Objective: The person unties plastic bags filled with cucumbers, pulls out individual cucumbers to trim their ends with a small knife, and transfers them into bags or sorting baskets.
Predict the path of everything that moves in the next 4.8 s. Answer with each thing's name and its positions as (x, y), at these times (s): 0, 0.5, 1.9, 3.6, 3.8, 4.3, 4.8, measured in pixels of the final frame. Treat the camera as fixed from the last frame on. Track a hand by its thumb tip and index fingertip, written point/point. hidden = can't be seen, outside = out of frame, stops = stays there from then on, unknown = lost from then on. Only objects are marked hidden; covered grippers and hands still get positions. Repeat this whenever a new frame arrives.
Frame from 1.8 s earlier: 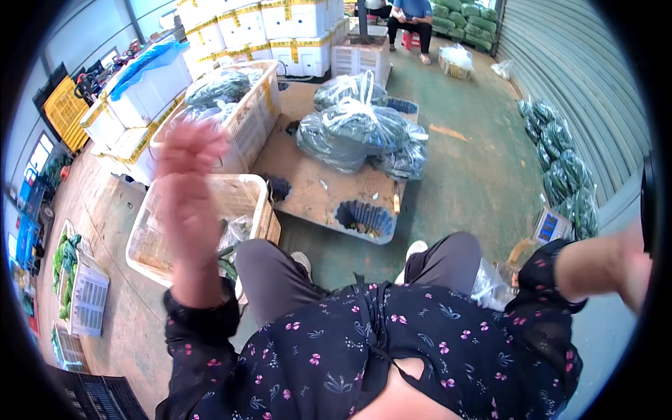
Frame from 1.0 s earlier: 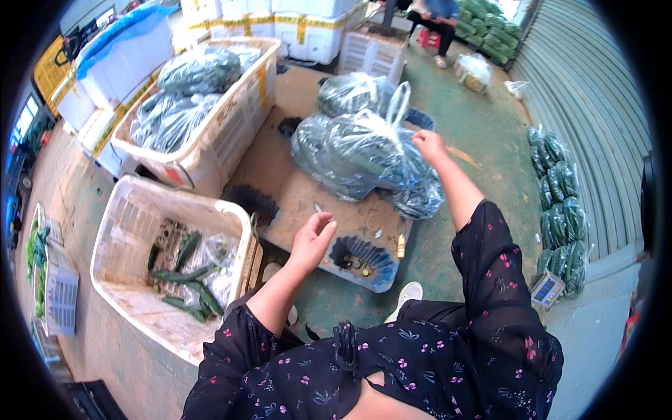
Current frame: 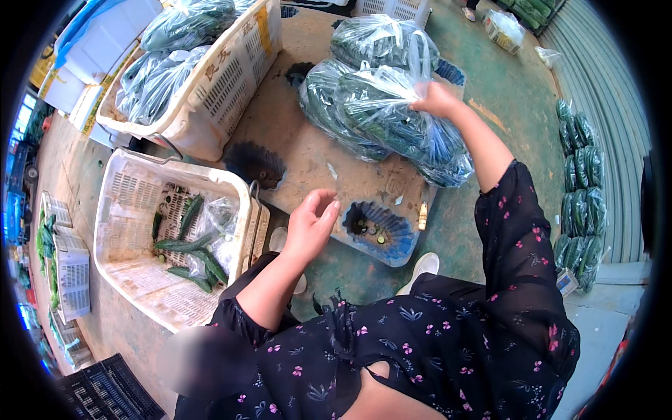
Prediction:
clear plastic bag of cucumbers: (386, 113) (391, 223) (386, 235) stops
left hand: (337, 206)/(334, 196) (347, 208)/(340, 197) (374, 235)/(371, 229) (383, 239)/(378, 232) (388, 240)/(379, 233) (381, 243)/(377, 236) (380, 243)/(377, 238)
right hand: (414, 109)/(420, 96) (408, 203)/(405, 190) (404, 278)/(398, 276) (403, 234)/(400, 242) (405, 235)/(403, 242) (392, 265)/(395, 263) (397, 244)/(403, 246)

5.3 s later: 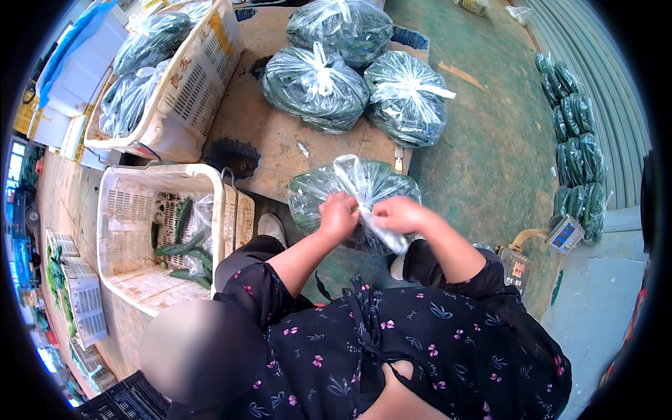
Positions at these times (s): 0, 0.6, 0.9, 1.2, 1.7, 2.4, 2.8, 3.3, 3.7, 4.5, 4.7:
right hand: (374, 220)/(376, 216) (361, 195)/(365, 203) (365, 268)/(376, 261) (385, 182)/(387, 188) (387, 167)/(387, 158) (367, 208)/(368, 207) stops

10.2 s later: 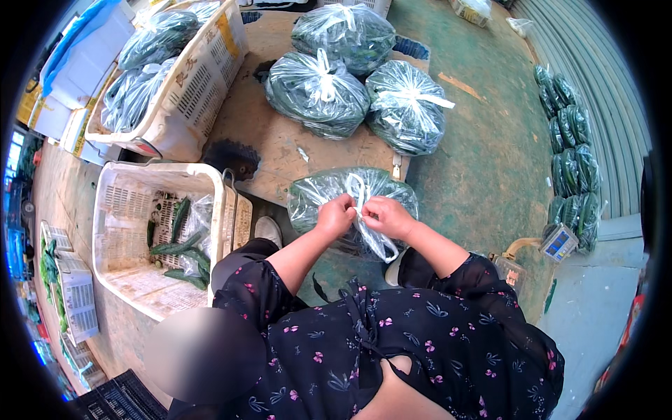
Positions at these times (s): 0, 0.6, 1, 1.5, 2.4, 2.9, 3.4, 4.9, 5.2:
left hand: (354, 211)/(353, 207) (352, 211)/(348, 206) (346, 204)/(345, 202) (349, 194)/(348, 197) (333, 182)/(336, 189) (321, 170)/(324, 180) (343, 194)/(336, 193) (358, 216)/(345, 211) (358, 216)/(345, 211)
right hand: (367, 219)/(370, 216) (360, 213)/(361, 211) (355, 225)/(358, 224) (375, 246)/(385, 238) (395, 207)/(398, 202) (403, 198)/(403, 192) (403, 196)/(405, 190) (393, 208)/(394, 201) (393, 208)/(394, 201)

